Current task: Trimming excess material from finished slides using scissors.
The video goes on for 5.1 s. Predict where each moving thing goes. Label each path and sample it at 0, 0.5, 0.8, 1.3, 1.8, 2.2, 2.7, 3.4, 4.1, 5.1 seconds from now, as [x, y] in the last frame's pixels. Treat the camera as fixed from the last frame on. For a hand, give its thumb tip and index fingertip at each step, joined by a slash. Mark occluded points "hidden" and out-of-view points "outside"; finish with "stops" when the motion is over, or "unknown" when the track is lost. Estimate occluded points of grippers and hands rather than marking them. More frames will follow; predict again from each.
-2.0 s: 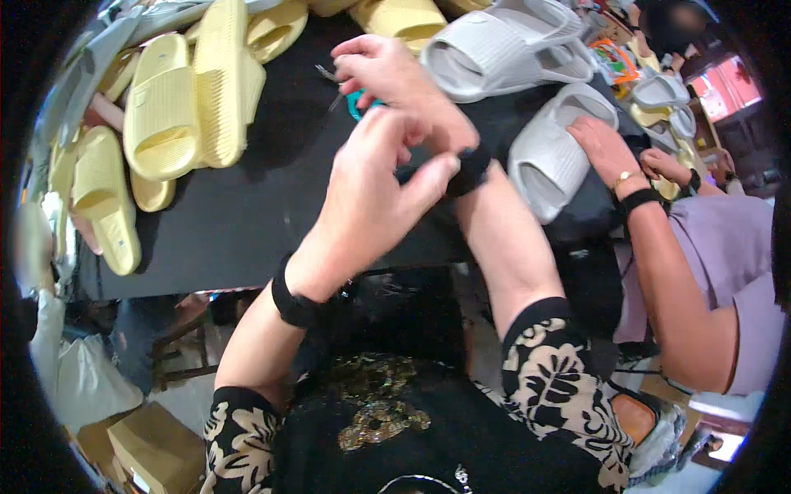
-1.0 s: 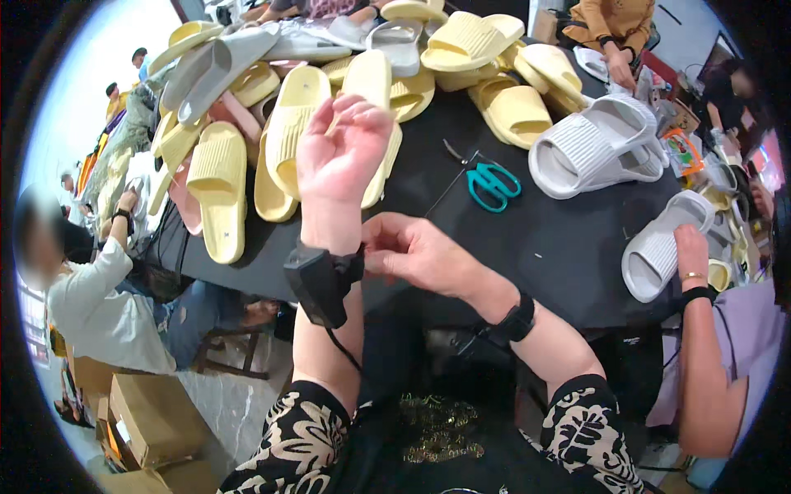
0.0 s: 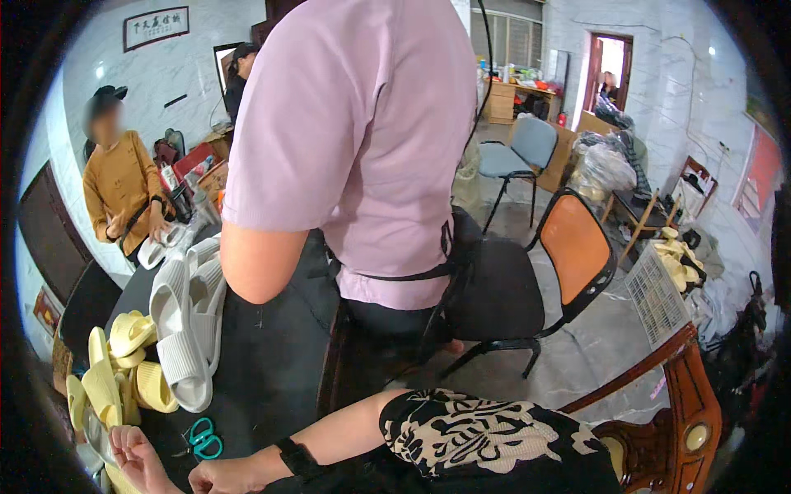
left hand: [111, 433]/[117, 444] [114, 401]/[120, 416] [113, 433]/[120, 446] unknown
right hand: outside [216, 482]/[208, 475] outside/[209, 490] outside outside outside outside outside outside [179, 437]/[142, 412]

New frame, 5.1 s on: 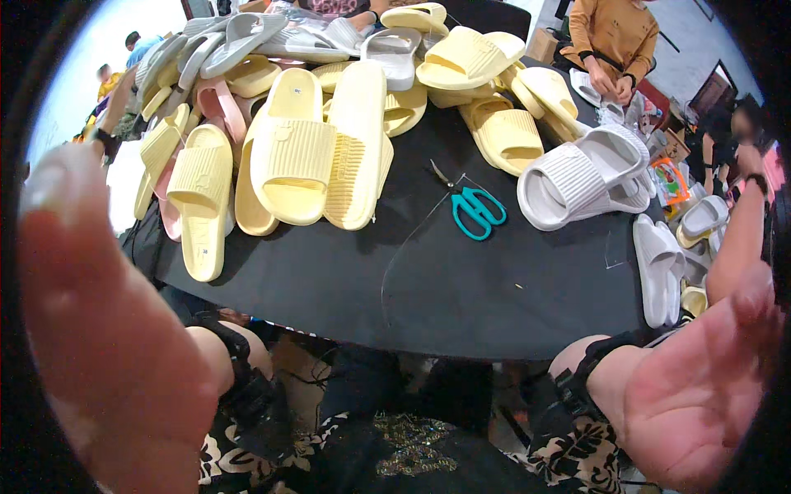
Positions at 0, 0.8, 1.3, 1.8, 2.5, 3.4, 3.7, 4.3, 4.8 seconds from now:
teal-handled scissors: [470, 205] [470, 205] [466, 203] [459, 202] [471, 202] [413, 277] [417, 273] [441, 249] [475, 222]
yellow ribbed slide: [357, 146] [357, 146] [357, 146] [409, 150] [420, 196] [392, 191] [392, 191] [388, 201] [388, 201]
yellow ribbed slide: [293, 148] [293, 148] [293, 148] [293, 148] [325, 152] [313, 155] [315, 160] [315, 182] [315, 182]
thin plastic tag string: hidden hidden hidden hidden hidden [357, 196] [359, 204] [319, 259] [217, 345]
right hand: [656, 355]/[651, 249] [700, 306]/[685, 205] [463, 202]/[468, 181] [473, 208]/[473, 190] [494, 211]/[439, 181] [433, 261]/[382, 280] [420, 253]/[388, 271] [442, 231]/[412, 242] [492, 187]/[444, 188]

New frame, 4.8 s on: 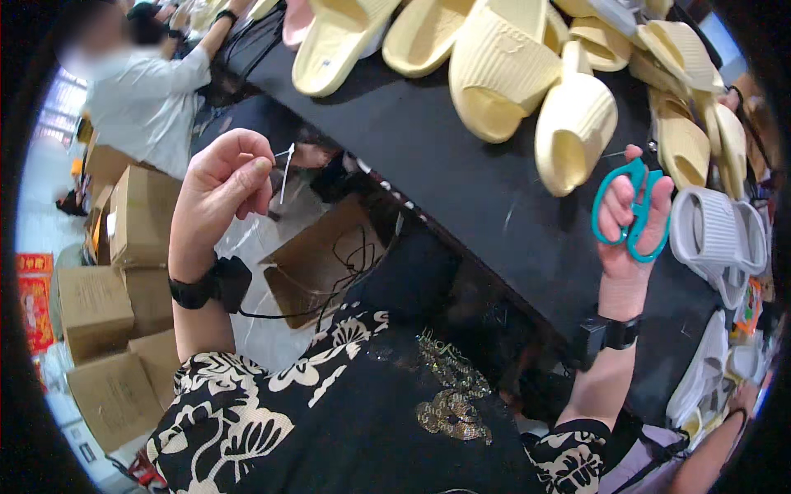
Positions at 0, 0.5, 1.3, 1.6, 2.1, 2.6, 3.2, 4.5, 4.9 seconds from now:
teal-handled scissors: [637, 200] [639, 198] [643, 185] [627, 185] [636, 176] [664, 190] [685, 203] [679, 198] [657, 192]
yellow ribbed slide: [575, 121] [575, 121] [575, 121] [598, 137] [601, 92] [639, 70] [651, 93] [590, 105] [598, 124]
yellow ribbed slide: [504, 56] [504, 56] [504, 56] [504, 56] [504, 56] [504, 56] [504, 56] [401, 52] [432, 73]
left hand: [266, 156]/[269, 160] [282, 186]/[286, 161] [552, 84]/[579, 63] [574, 112]/[590, 87] [545, 102]/[547, 75] [581, 89]/[573, 68] [451, 143]/[434, 116] [337, 13]/[357, 13] [370, 20]/[390, 22]
right hand: [673, 180]/[628, 147] [667, 184]/[629, 153] [651, 171]/[618, 148] [627, 170]/[608, 155] [629, 162]/[619, 150] [659, 169]/[650, 159] [671, 181]/[669, 175] [661, 185]/[662, 165] [637, 180]/[634, 159]

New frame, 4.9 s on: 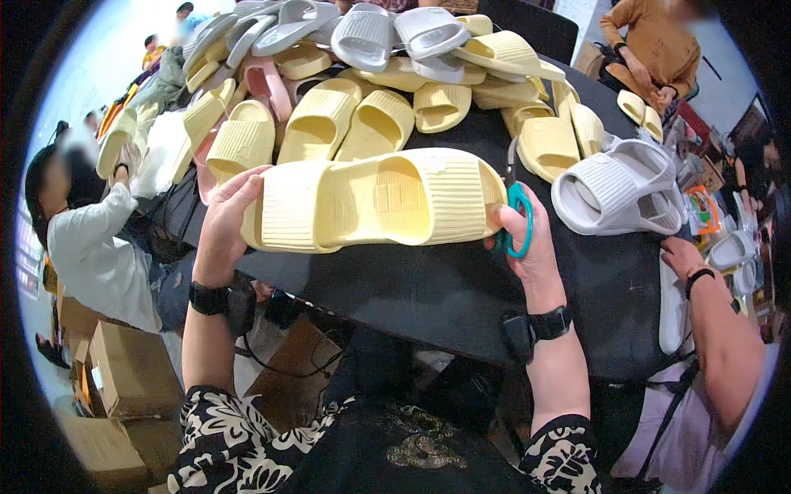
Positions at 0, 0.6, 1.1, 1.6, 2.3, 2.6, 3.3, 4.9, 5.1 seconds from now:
teal-handled scissors: [515, 205] [504, 204] [482, 215] [496, 204] [542, 215] [563, 211] [506, 213] [452, 240] [453, 238]
yellow ribbed slide: [418, 198] [414, 188] [380, 159] [408, 146] [623, 76] [625, 128] stops
yellow ribbed slide: [309, 205] [297, 206] [278, 201] [302, 187] [565, 96] [588, 129] stops
yellow ribbed slide: [319, 125] [319, 125] [319, 125] [319, 125] [319, 125] [319, 125] [322, 124] [384, 226] [383, 224]
yellow ribbed slide: [376, 127] [376, 127] [376, 127] [376, 127] [376, 127] [376, 127] [376, 127] [447, 206] [446, 206]
left hand: [256, 176]/[272, 169] [235, 185]/[251, 172] [209, 191]/[224, 175] [236, 176]/[254, 163] [517, 94]/[529, 89] [539, 106]/[529, 95] [359, 162]/[355, 142] [417, 165]/[420, 170] [420, 178]/[421, 184]
right hand: [497, 206]/[495, 186] [492, 198]/[488, 183] [463, 221]/[481, 188] [478, 202]/[491, 183] [524, 206]/[543, 176] [550, 199]/[560, 175] [492, 207]/[496, 185] [456, 226]/[427, 227] [458, 224]/[426, 226]

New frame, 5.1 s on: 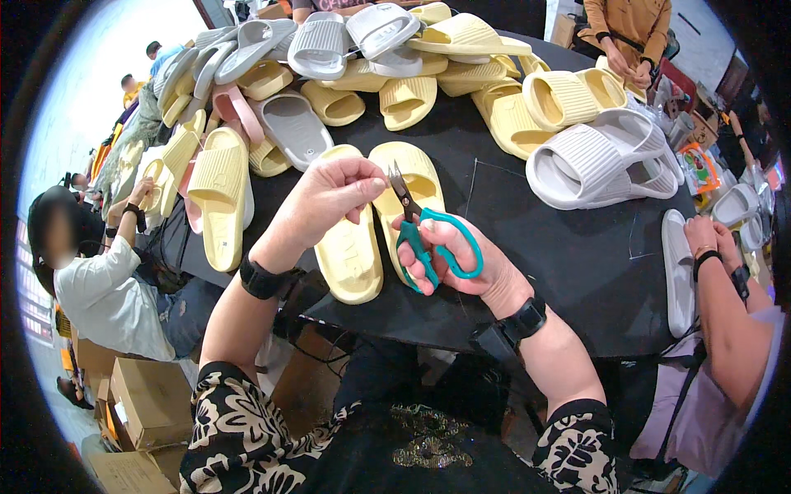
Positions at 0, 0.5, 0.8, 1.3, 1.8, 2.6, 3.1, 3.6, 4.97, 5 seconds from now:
teal-handled scissors: [424, 235] [451, 213] [457, 205] [464, 203] [463, 198] [428, 222] [442, 211] [457, 208] [492, 178] [493, 180]
yellow ribbed slide: [346, 232] [341, 225] [341, 225] [344, 224] [328, 181] [310, 161] [335, 182] [355, 189] [249, 146] [242, 147]
yellow ribbed slide: [412, 204] [407, 215] [407, 215] [407, 215] [397, 223] [362, 224] [378, 252] [384, 257] [405, 203] [404, 196]
thin plastic tag string: [389, 184] [329, 254] [291, 302] hidden hidden hidden hidden hidden hidden hidden
left hand: [381, 180]/[385, 186] [319, 250]/[320, 254] [294, 374]/[301, 364] [364, 222]/[346, 214] [364, 196]/[343, 202] [312, 209]/[318, 187] [333, 234]/[341, 221] [345, 224]/[361, 202] [237, 196]/[244, 182] [236, 199]/[244, 183]
right hand: [425, 221]/[397, 226] [450, 193]/[431, 199] [454, 187]/[437, 192] [455, 189]/[444, 188] [446, 198]/[447, 179] [413, 235]/[427, 201] [424, 219]/[440, 189] [437, 211]/[447, 192] [477, 174]/[486, 157] [482, 173]/[490, 156]

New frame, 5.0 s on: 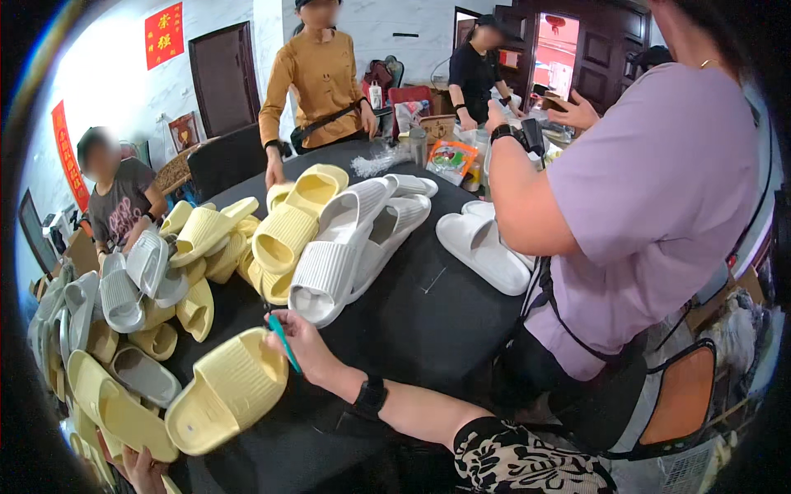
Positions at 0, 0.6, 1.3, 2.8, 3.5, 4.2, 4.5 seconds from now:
teal-handled scissors: [278, 333] [285, 341] [281, 345] [274, 365] [261, 366] [256, 405] [258, 412]
yellow ribbed slide: [120, 408] [134, 374] [139, 323] [347, 184] stops
yellow ribbed slide: [227, 391] [217, 369] [210, 342] [337, 219] stops
light grey ribbed slide: [148, 262] [148, 262] [148, 262] [148, 262] [153, 268] [195, 336] [201, 346]
light grey ribbed slide: [121, 294] [121, 294] [121, 294] [121, 294] [137, 330] [200, 399] [203, 410]
left hand: [143, 448]/[139, 434] [193, 417]/[178, 398] [189, 377]/[176, 351] [205, 242]/[187, 225] [148, 289]/[152, 294] [197, 373]/[201, 381] [201, 380]/[205, 387]
right hand: [265, 336]/[266, 318] [272, 344]/[271, 330] [267, 340]/[259, 339] [259, 358]/[262, 362] [249, 372]/[244, 360] [255, 409]/[241, 411] [256, 410]/[245, 418]

